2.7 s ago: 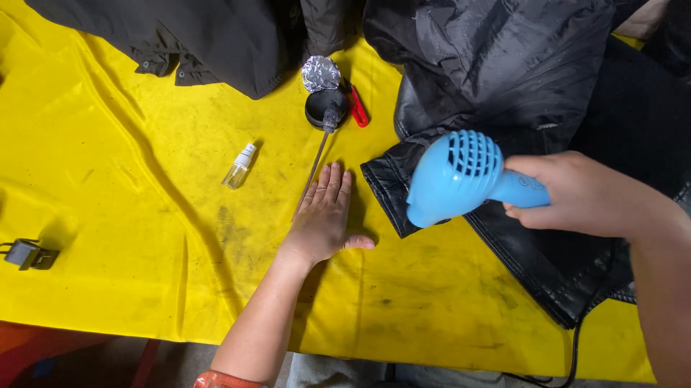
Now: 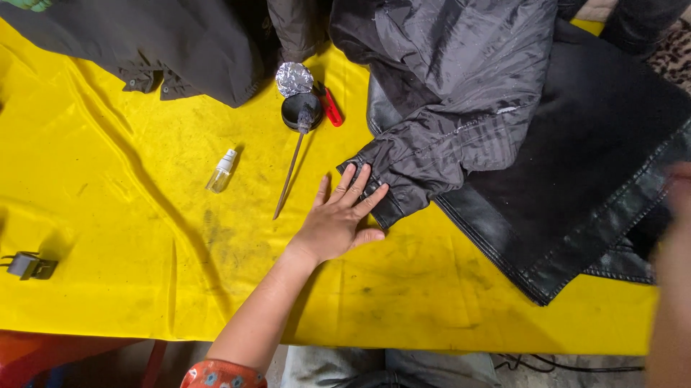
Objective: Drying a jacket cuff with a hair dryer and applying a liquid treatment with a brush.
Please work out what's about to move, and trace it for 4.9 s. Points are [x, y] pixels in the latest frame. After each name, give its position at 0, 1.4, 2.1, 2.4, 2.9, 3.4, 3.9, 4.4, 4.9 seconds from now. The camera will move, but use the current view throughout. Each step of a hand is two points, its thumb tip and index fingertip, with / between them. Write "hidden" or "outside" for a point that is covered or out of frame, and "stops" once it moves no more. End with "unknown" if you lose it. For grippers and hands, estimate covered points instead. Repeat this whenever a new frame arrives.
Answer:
swab-tipped applicator brush: [292, 166] [308, 158] [277, 129] [286, 133] [315, 220] [352, 230] [355, 232] [372, 230] [349, 229]
left hand: [384, 232]/[387, 187] [301, 162]/[313, 159] [285, 120]/[294, 118] [299, 125]/[298, 124] [336, 208]/[341, 199] [368, 221]/[368, 213] [376, 223]/[377, 217] [387, 221]/[384, 222] [365, 224]/[367, 217]

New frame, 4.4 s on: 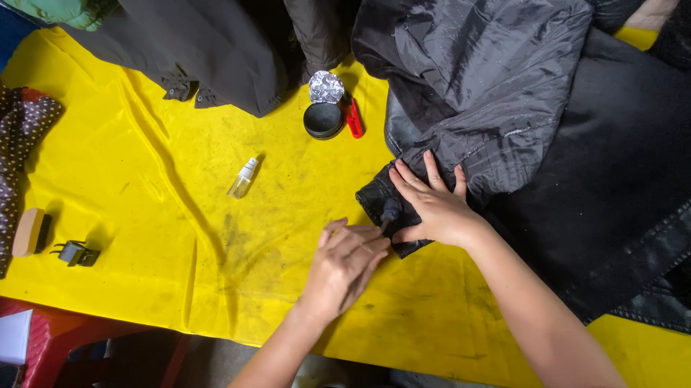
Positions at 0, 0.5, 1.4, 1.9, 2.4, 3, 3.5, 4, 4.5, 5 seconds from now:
swab-tipped applicator brush: [367, 253] [346, 250] [341, 239] [361, 270] [339, 244] [345, 246] [348, 241] [353, 242] [316, 205] [302, 147]
left hand: [384, 245]/[382, 245] [363, 245]/[366, 238] [372, 237]/[366, 235] [382, 262]/[382, 256] [363, 245]/[364, 236] [371, 240]/[376, 238] [371, 232]/[375, 226] [375, 231]/[381, 230] [338, 191]/[345, 190] [311, 139]/[310, 139]
right hand: [393, 240]/[395, 173] [396, 243]/[394, 173] [395, 245]/[395, 175] [399, 243]/[395, 172] [399, 243]/[395, 172] [396, 242]/[396, 172] [396, 242]/[396, 172] [396, 235]/[402, 164] [387, 224]/[410, 154] [391, 227]/[406, 155]

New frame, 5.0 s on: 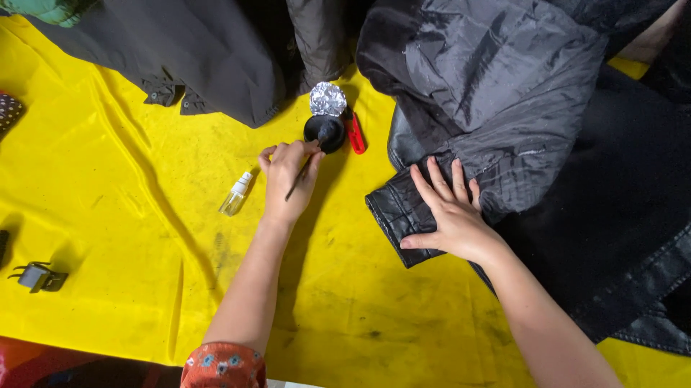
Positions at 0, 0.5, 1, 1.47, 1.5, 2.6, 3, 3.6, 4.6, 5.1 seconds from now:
swab-tipped applicator brush: [308, 163] [307, 172] [358, 246] [332, 226] [331, 227] [351, 244] [352, 243] [342, 226] [351, 233] [352, 259]
left hand: [318, 154]/[317, 155] [324, 165]/[322, 167] [381, 235]/[378, 241] [354, 215]/[352, 221] [355, 220]/[352, 226] [382, 240]/[381, 243] [382, 236]/[380, 242] [367, 225]/[366, 228] [374, 231]/[369, 236] [379, 248]/[374, 256]
right hand: [399, 248]/[415, 173] [399, 250]/[400, 187] [396, 250]/[400, 186] [397, 250]/[403, 183] [397, 250]/[402, 184] [396, 251]/[401, 184] [396, 251]/[402, 183] [406, 236]/[410, 179] [419, 207]/[427, 202] [418, 208]/[427, 203]

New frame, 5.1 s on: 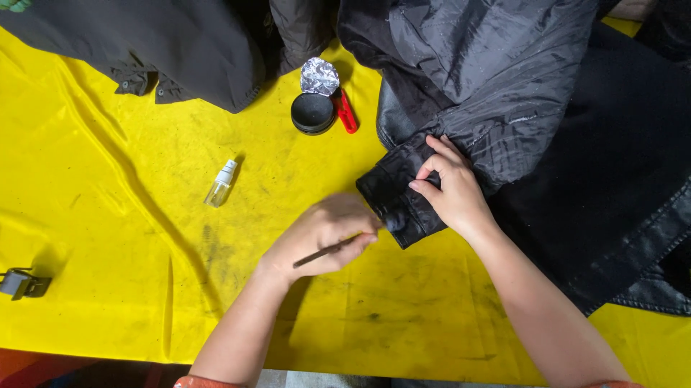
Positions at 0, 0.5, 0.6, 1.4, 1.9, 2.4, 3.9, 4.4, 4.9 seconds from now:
swab-tipped applicator brush: [347, 241] [335, 218] [343, 226] [358, 247] [364, 241] [326, 219] [343, 228] [322, 219] [343, 226]
left hand: [374, 228]/[370, 237] [362, 215]/[362, 216] [367, 218]/[365, 224] [390, 231]/[384, 236] [395, 228]/[391, 232] [358, 211]/[355, 214] [374, 210]/[368, 218] [354, 213]/[352, 215] [368, 218]/[367, 222]

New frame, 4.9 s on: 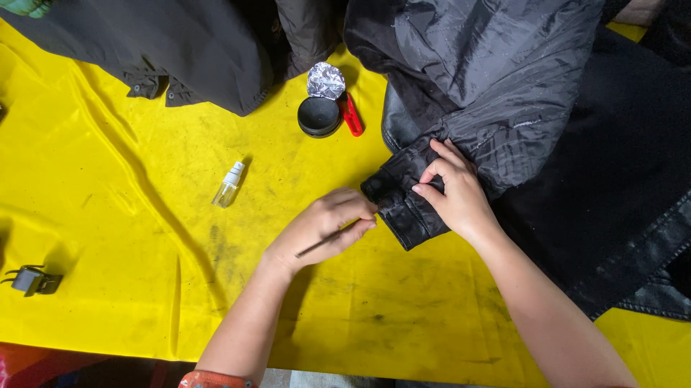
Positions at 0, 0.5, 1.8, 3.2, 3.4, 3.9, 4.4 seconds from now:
swab-tipped applicator brush: [348, 227] [303, 142] [324, 204] [365, 246] [337, 218] [356, 233] [344, 211]
left hand: [373, 219]/[372, 224] [316, 125]/[315, 127] [362, 193]/[357, 202] [398, 235]/[392, 241] [380, 213]/[372, 224] [385, 220]/[372, 235] [377, 205]/[375, 211]

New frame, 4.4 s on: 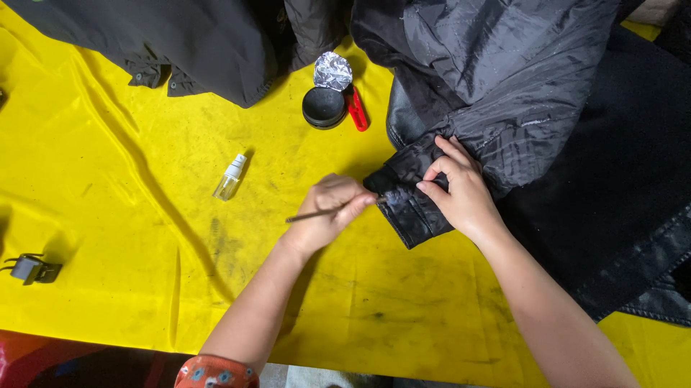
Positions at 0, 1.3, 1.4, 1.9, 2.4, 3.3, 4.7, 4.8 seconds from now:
swab-tipped applicator brush: [345, 207] [345, 216] [356, 231] [334, 211] [362, 231] [324, 209] [298, 206] [304, 208]
left hand: [380, 201]/[377, 208] [379, 207]/[372, 215] [389, 219]/[377, 229] [373, 203]/[366, 211] [397, 226]/[392, 228] [361, 192]/[358, 204] [322, 187]/[326, 211] [328, 192]/[331, 211]
right hand: [421, 186]/[429, 181] [426, 183]/[429, 178] [426, 183]/[429, 178] [425, 184]/[427, 179] [425, 184]/[427, 179] [423, 184]/[426, 180] [434, 178]/[433, 175] [440, 173]/[438, 172]

